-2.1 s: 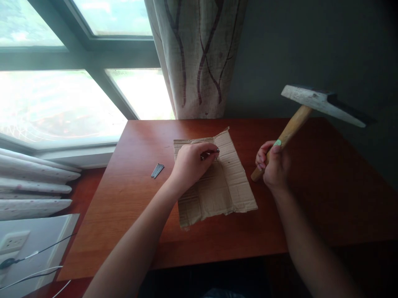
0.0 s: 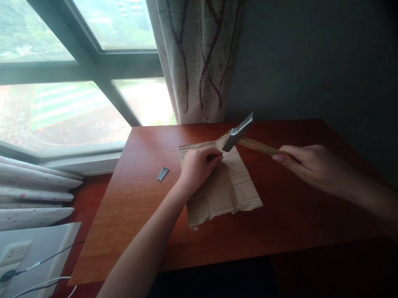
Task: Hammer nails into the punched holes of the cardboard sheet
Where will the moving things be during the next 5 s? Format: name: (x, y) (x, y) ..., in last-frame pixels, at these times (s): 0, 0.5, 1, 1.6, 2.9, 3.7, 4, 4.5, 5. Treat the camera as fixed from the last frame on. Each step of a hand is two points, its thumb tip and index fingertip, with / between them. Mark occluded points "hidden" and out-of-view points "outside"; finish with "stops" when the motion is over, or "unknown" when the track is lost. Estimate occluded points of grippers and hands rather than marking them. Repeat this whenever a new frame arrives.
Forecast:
hammer with wooden handle: (252, 144) (250, 144) (249, 148) (251, 149) (248, 154) (247, 154) (246, 156) (298, 125) (310, 126)
left hand: (219, 158)/(221, 157) (218, 158)/(221, 158) (218, 159)/(221, 160) (216, 161)/(220, 154) (215, 184)/(219, 176) (216, 184)/(219, 176) (216, 184)/(219, 176) (202, 174)/(208, 166) (159, 161)/(159, 163)
right hand: (272, 158)/(292, 168) (269, 158)/(289, 167) (267, 161)/(285, 170) (270, 162)/(287, 173) (266, 167)/(283, 175) (264, 167)/(281, 175) (263, 167)/(279, 176) (269, 145)/(272, 158) (276, 134)/(275, 150)

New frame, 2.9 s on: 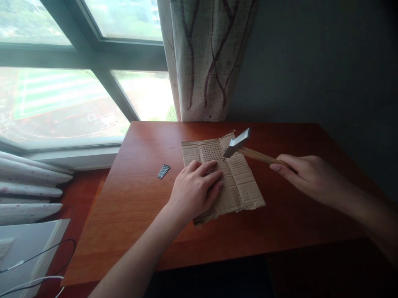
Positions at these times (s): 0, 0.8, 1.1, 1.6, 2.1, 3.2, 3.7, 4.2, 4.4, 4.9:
hammer with wooden handle: (252, 154) (251, 154) (250, 155) (305, 127) (316, 129) (296, 138) stops
left hand: (220, 183)/(223, 175) (220, 183)/(223, 175) (220, 182)/(223, 175) (208, 172)/(213, 165) (160, 157)/(160, 160) (162, 169)/(161, 172) (163, 168)/(159, 171) (163, 167)/(160, 173) (170, 175)/(167, 179) (172, 180)/(172, 185)
right hand: (271, 167)/(287, 176) (269, 167)/(284, 175) (268, 167)/(283, 176) (274, 145)/(276, 159) (282, 135)/(279, 151) (268, 144)/(267, 157) stops

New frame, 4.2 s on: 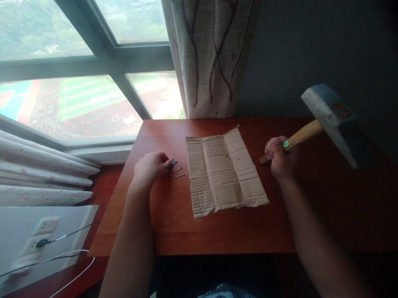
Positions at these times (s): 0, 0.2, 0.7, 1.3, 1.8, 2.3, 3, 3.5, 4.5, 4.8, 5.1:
hammer with wooden handle: (307, 132) (309, 131) (308, 132) (314, 129) (319, 128) (316, 129) (316, 130) (300, 126) (262, 139) stops
steel nail: (178, 170) (178, 170) (182, 170) (191, 150) (223, 150) (224, 151) stops
left hand: (170, 162)/(167, 167) (176, 170)/(173, 173) (178, 174)/(178, 179) (192, 153)/(190, 149) (223, 148)/(223, 147) (221, 151)/(223, 150) (222, 152)/(224, 152) stops
right hand: (274, 138)/(275, 155) (276, 138)/(276, 154) (274, 138)/(276, 154) (280, 135)/(279, 153) (284, 134)/(281, 153) (282, 135)/(280, 154) (282, 135)/(280, 154) (273, 137)/(274, 152) (275, 158)/(296, 169) stops

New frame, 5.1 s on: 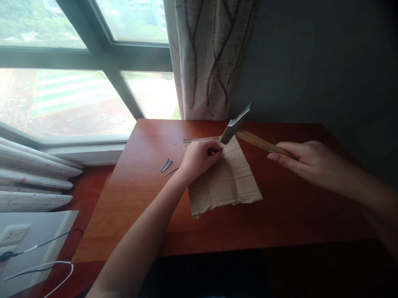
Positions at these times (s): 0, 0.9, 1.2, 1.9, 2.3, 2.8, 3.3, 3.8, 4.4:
hammer with wooden handle: (253, 140) (250, 146) (254, 144) (254, 148) (251, 149) (252, 146) (246, 151) (246, 151) (274, 123)
left hand: (218, 154)/(221, 155) (217, 155)/(220, 156) (217, 156)/(220, 155) (216, 177)/(220, 168) stops
right hand: (266, 156)/(285, 166) (263, 161)/(282, 172) (266, 161)/(288, 172) (266, 164)/(287, 175) (263, 164)/(283, 176) (263, 161)/(282, 173) (259, 165)/(276, 175) (257, 166)/(274, 177) (259, 136)/(266, 148)

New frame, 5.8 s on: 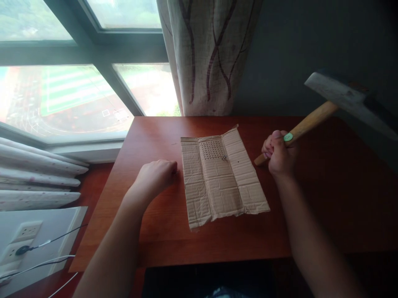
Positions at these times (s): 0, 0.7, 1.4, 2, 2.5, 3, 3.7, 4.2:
hammer with wooden handle: (313, 120) (306, 118) (308, 120) (305, 121) (305, 121) (294, 122) (258, 139) (259, 139)
steel nail: (175, 169) (212, 153) (221, 154) stops
left hand: (175, 175)/(172, 178) (211, 154)/(207, 151) (216, 155)/(217, 155) (216, 155)/(217, 156) (217, 156)/(218, 156) (217, 157)/(218, 158) stops
right hand: (275, 129)/(277, 149) (274, 131)/(275, 149) (275, 131)/(276, 149) (274, 132)/(275, 150) (274, 132)/(275, 150) (269, 135)/(269, 146) (277, 153)/(300, 164) (276, 155)/(301, 167)

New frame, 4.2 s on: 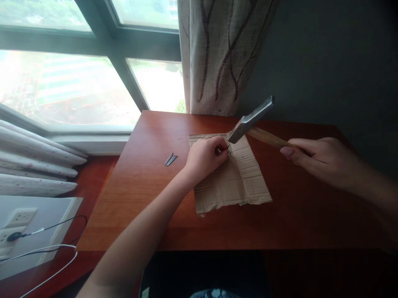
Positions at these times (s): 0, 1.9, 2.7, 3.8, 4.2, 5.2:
hammer with wooden handle: (264, 137) (263, 144) hidden (254, 149) (255, 148) (305, 131)
left hand: (224, 151)/(225, 154) (222, 178)/(226, 170) (222, 179)/(226, 171) (222, 179)/(226, 170) (222, 179)/(226, 170) (218, 175)/(222, 165)
right hand: (279, 150)/(300, 163) (277, 159)/(293, 171) unknown

